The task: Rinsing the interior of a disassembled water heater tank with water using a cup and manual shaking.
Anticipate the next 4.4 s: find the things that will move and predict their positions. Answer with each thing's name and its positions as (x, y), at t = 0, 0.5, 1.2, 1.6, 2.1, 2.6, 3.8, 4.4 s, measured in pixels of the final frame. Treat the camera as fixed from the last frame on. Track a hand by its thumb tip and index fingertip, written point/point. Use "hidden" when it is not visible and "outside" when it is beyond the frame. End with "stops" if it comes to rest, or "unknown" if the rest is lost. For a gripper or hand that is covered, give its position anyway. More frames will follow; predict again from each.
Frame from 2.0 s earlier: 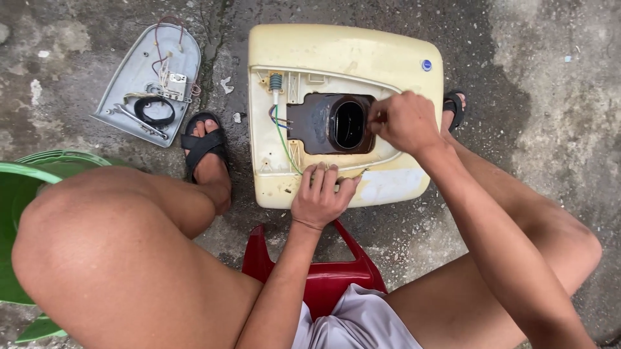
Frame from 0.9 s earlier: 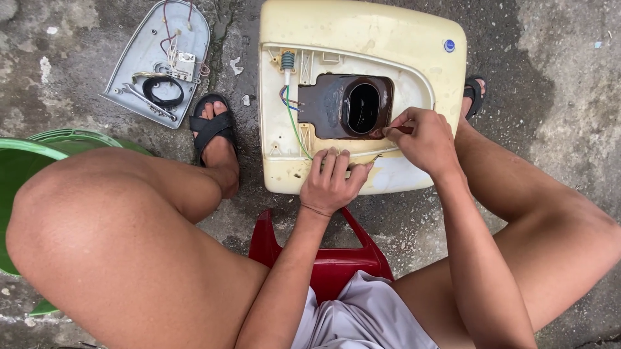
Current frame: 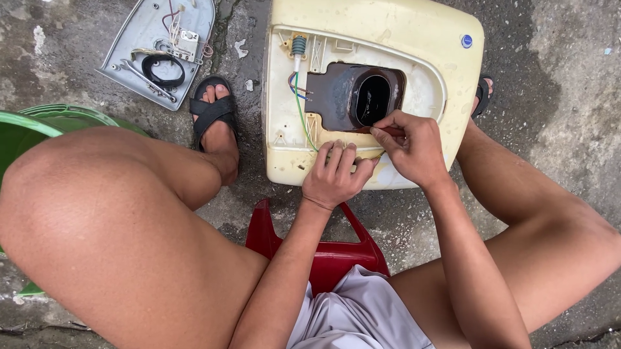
small reddish-brown brush: (390, 132) (364, 82) (334, 91) (348, 89) (427, 88) (400, 97) (391, 105) (395, 88)
left hand: (373, 157)/(354, 166) (376, 156)/(354, 167) (375, 157)/(355, 164) (376, 154)/(357, 164) (379, 156)/(356, 165) (377, 156)/(354, 164) (371, 154)/(353, 164) (360, 154)/(351, 164)
right hand: (376, 132)/(374, 130) (353, 77)/(358, 85) (321, 87)/(330, 92) (346, 85)/(352, 89) (416, 80)/(424, 91) (397, 96)/(399, 97) (395, 115)/(390, 97) (402, 112)/(393, 90)

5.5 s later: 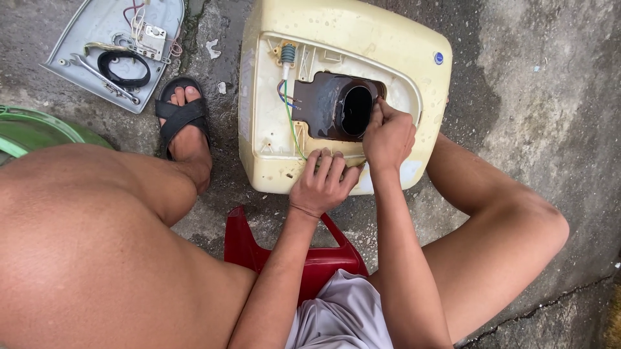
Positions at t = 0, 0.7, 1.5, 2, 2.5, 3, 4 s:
small reddish-brown brush: (379, 101) (377, 107) (377, 113) (397, 123) (381, 131) (382, 99) hidden
left hand: (353, 162)/(342, 174) (347, 159)/(341, 175) (350, 162)/(340, 175) (379, 123)/(368, 118) (371, 117)/(372, 117) (378, 105)/(376, 111) (368, 96)/(360, 84)
right hand: (378, 105)/(379, 97) (379, 117)/(379, 107) (377, 120)/(378, 109) (394, 136)/(400, 125) (384, 147)/(384, 143) (407, 161)/(408, 146) (547, 195)/(545, 186)

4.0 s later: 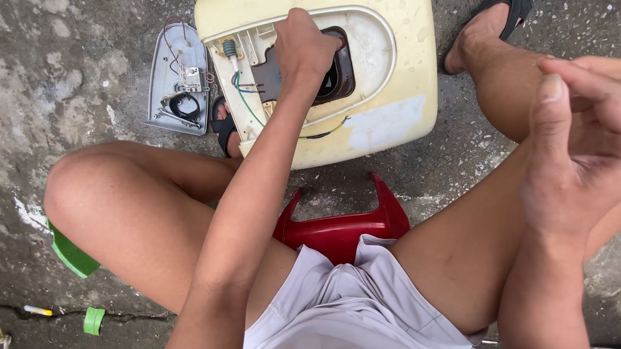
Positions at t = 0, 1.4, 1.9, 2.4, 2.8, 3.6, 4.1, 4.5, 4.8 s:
left hand: (332, 44)/(310, 37) (334, 36)/(317, 43) (333, 42)/(318, 45) (333, 44)/(326, 52) (332, 39)/(324, 51) (340, 49)/(327, 63) (336, 50)/(336, 52) (337, 47)/(334, 45) (336, 49)/(335, 47)
right hand: (544, 80)/(540, 66) (412, 27)/(431, 25) (414, 26)/(429, 25) (412, 26)/(430, 24) (412, 25)/(430, 23) (413, 26)/(429, 24) (413, 26)/(427, 24) (413, 22)/(432, 18) (411, 29)/(431, 26)

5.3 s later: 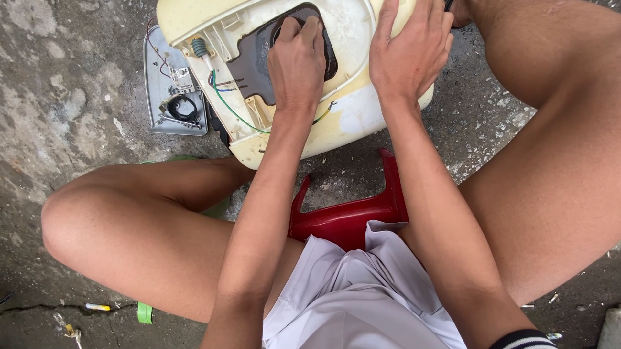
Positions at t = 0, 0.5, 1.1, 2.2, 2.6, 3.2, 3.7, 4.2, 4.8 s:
left hand: (316, 23)/(313, 31) (317, 26)/(314, 27) (318, 28)/(313, 26) (313, 24)/(309, 28) (313, 20)/(308, 26) (317, 23)/(312, 30) (315, 20)/(310, 27) (314, 24)/(306, 40) (324, 41)/(318, 48)

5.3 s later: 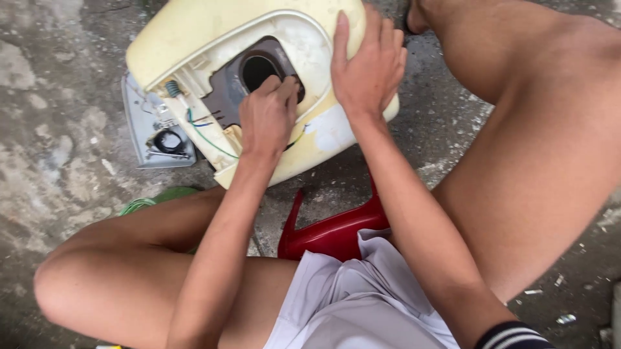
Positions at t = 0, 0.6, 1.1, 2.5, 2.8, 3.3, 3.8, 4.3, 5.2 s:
left hand: (312, 83)/(308, 93) (311, 71)/(305, 83) (316, 79)/(310, 92) (314, 90)/(311, 100) (317, 87)/(312, 101) (319, 90)/(325, 88) (312, 86)/(318, 87) (314, 79)/(318, 81) (199, 46)/outside
right hand: (365, 17)/(388, 1) (369, 14)/(393, 1) (371, 13)/(394, 1) (370, 12)/(395, 3) (371, 11)/(394, 3) (372, 11)/(395, 2) (372, 11)/(395, 2) (371, 11)/(393, 0) (267, 31)/(243, 9)

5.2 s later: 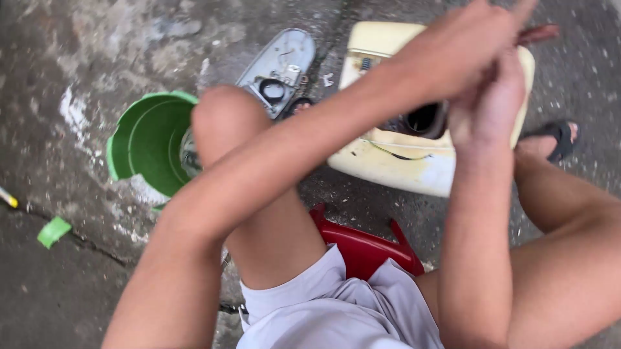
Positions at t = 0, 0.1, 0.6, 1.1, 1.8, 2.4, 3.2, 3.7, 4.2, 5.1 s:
small reddish-brown brush: (534, 36) (511, 47) (459, 141) (459, 140) (488, 143) (493, 79) (478, 110) (470, 126) (493, 135) (497, 154)
white plastic cup with label: hidden (194, 184) (230, 167) (234, 171) (184, 142) (263, 27) (373, 93) (383, 70) (368, 82) hidden
left hand: (479, 26)/outside (456, 40)/outside (248, 181)/(239, 158) (237, 165)/(221, 164) (184, 147)/(186, 134) (270, 63)/(274, 45) (414, 127)/(418, 136) (408, 97)/(406, 105) (408, 112)/(402, 119) (165, 161)/(169, 162)
right hand: (538, 51)/(507, 31) (493, 49)/(497, 47) (463, 143)/(449, 156) (457, 142)/(447, 148) (485, 142)/(476, 138) (488, 59)/(475, 56) (435, 78)/(422, 95) (509, 91)/(482, 101) (533, 104)/(506, 114) (531, 105)/(519, 125)

